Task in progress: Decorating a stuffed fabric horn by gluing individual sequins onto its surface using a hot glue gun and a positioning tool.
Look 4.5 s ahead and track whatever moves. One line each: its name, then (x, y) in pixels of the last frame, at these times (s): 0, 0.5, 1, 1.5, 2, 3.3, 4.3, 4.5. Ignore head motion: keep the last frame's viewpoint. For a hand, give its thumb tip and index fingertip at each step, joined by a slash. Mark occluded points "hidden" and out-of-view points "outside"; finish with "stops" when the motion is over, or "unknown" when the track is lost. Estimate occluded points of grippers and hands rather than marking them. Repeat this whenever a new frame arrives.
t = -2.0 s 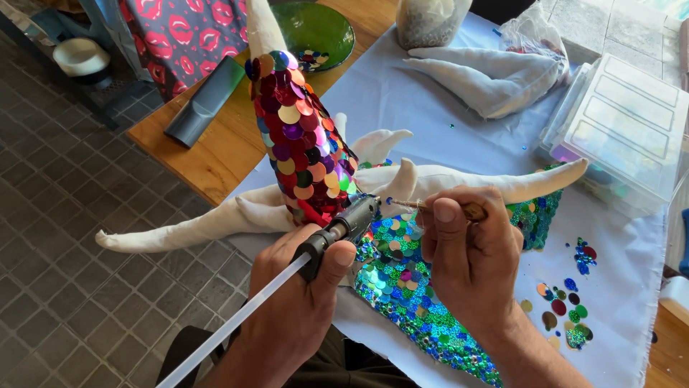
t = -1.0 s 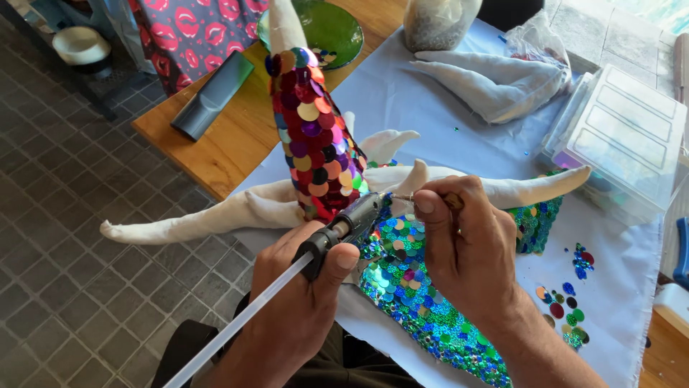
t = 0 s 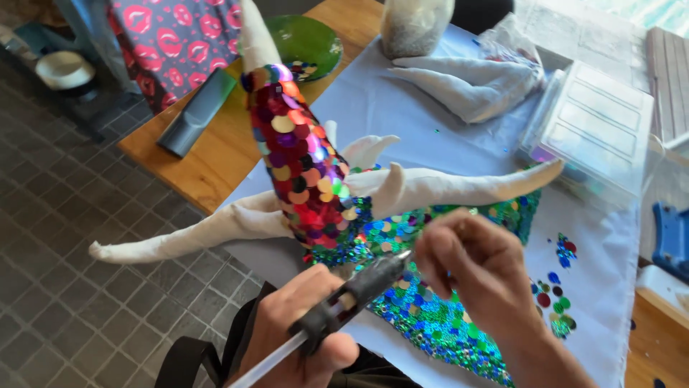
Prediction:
black hot glue gun: (347, 300) (406, 367) (369, 340) (438, 349) (457, 338) (408, 329) (358, 316) (338, 286)
thin wooden-handled positioning tool: (450, 228) (545, 243) (596, 251) (598, 285) (584, 287) (578, 295) (584, 287) (567, 287)
left hand: (341, 349)/(333, 322) (406, 371)/(390, 380) (364, 348)/(353, 367) (435, 352)/(437, 355) (479, 359)/(448, 344) (423, 371)/(404, 342) (375, 357)/(351, 323) (351, 328)/(340, 302)
right hand: (448, 235)/(428, 245) outside (605, 245)/(591, 253) (591, 277)/(579, 288) (590, 282)/(577, 289) (583, 284)/(570, 291) (600, 281)/(584, 286) (596, 284)/(565, 285)

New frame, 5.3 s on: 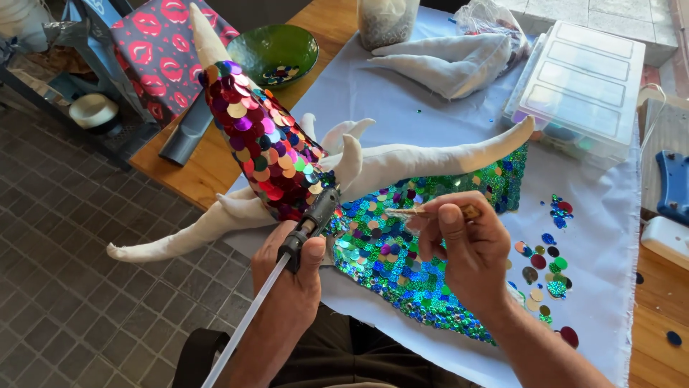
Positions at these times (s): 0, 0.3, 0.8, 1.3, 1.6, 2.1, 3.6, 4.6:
black hot glue gun: (309, 226) (308, 226) (307, 228) (297, 238) (296, 240) (305, 258) (322, 287) (310, 237)
thin wooden-handled positioning tool: (433, 212) (425, 211) (400, 200) (373, 193) (369, 193) (423, 193) (559, 284) (495, 261)
left hand: (317, 246)/(309, 254) (316, 243)/(312, 246) (317, 247)/(312, 243) (302, 262)/(311, 257) (297, 265)/(304, 266) (307, 284)/(317, 272) (334, 292)/(342, 290) (320, 259)/(305, 261)
right hand: (447, 212)/(430, 210) (438, 210)/(421, 208) (410, 204)/(396, 199) (379, 196)/(366, 189) (376, 195)/(365, 189) (434, 203)/(421, 194) (562, 276)/(555, 287) (522, 256)/(500, 262)

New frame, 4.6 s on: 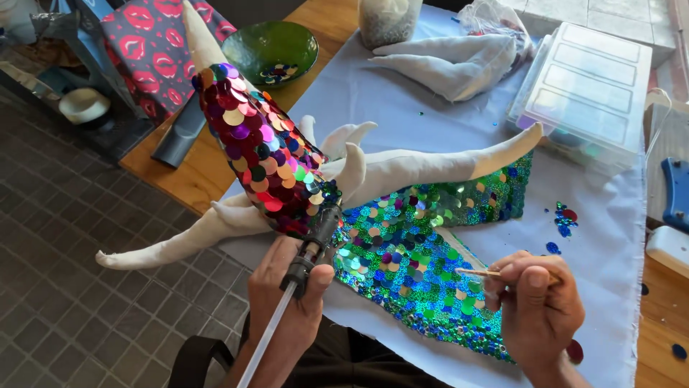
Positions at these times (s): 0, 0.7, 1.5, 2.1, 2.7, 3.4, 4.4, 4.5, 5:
black hot glue gun: (312, 249) (312, 247) (303, 255) (293, 263) (294, 265) (376, 342) (399, 377) stops
thin wooden-handled positioning tool: (506, 276) (475, 266) (377, 217) (372, 219) (375, 216) hidden (602, 216) (587, 213) (569, 210)
left hand: (324, 275)/(306, 273) (325, 268)/(313, 261) (311, 281)/(294, 279) (298, 288)/(295, 287) (301, 292)/(297, 289) (395, 375)/(363, 344) (401, 384)/(394, 380) stops
right hand: (536, 272)/(511, 277) (508, 266)/(481, 267) (380, 223)/(370, 209) (375, 228)/(365, 212) (384, 223)/(372, 212) outside/(684, 259) (601, 208)/(594, 215) (586, 205)/(581, 211) (572, 209)/(568, 210)

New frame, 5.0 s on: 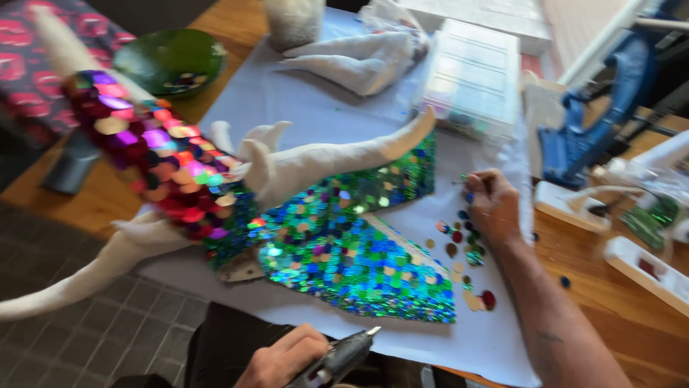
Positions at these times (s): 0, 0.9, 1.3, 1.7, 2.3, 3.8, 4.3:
black hot glue gun: (338, 361) (278, 275) (268, 272) (261, 273) (273, 268) (259, 257) (256, 271)
thin wooden-handled positioning tool: (474, 181) (495, 183) (486, 179) (475, 180) (490, 181) (491, 178) (363, 212)
left hand: (335, 365)/(334, 364) (308, 299)/(268, 277) (294, 290)/(263, 276) (286, 293)/(255, 274) (304, 291)/(263, 268) (296, 274)/(250, 269) (286, 297)/(245, 269)
right hand: (475, 180)/(474, 182) (486, 175)/(485, 181) (486, 172)/(483, 178) (472, 174)/(469, 178) (483, 173)/(478, 177) (485, 173)/(483, 177) (351, 217)/(348, 202)

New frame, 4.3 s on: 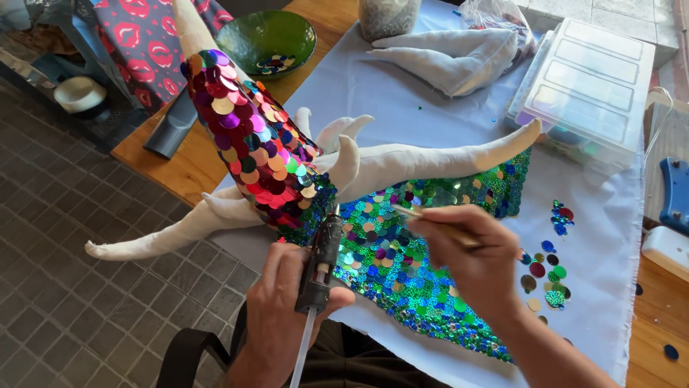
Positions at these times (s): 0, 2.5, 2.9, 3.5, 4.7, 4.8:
black hot glue gun: (321, 264) hidden hidden (286, 312) (288, 251) (289, 252)
thin wooden-handled positioning tool: (441, 226) (605, 217) (601, 218) (622, 228) stops
right hand: (428, 229)/(427, 212) (605, 206)/(596, 216) (595, 208)/(589, 217) (615, 221)/(609, 220) (625, 216)/(613, 223) (625, 217)/(613, 223)

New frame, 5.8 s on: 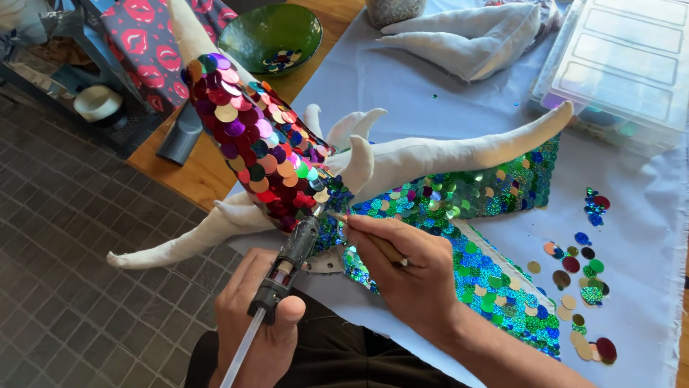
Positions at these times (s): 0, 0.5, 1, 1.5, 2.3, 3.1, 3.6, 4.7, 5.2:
black hot glue gun: (286, 266) (286, 269) (284, 273) (281, 275) (282, 276) (283, 281) (329, 305) (331, 317) (315, 311)
thin wooden-handled positioning tool: (372, 238) (369, 235) (360, 236) (353, 235) (350, 234) (384, 236) hidden (645, 201) (658, 204)
left hand: (290, 300)/(297, 277) (290, 307)/(291, 284) (288, 311)/(289, 283) (287, 314)/(287, 285) (288, 313)/(288, 287) (290, 314)/(292, 289) (336, 352)/(323, 304) (321, 325)/(337, 304) (342, 332)/(329, 296)
right hand: (350, 238)/(348, 223) (348, 232)/(348, 219) (345, 234)/(344, 218) (344, 236)/(342, 220) (338, 239)/(339, 224) (376, 245)/(378, 239) (524, 323)/(521, 312) (635, 190)/(623, 199) (656, 192)/(638, 200)

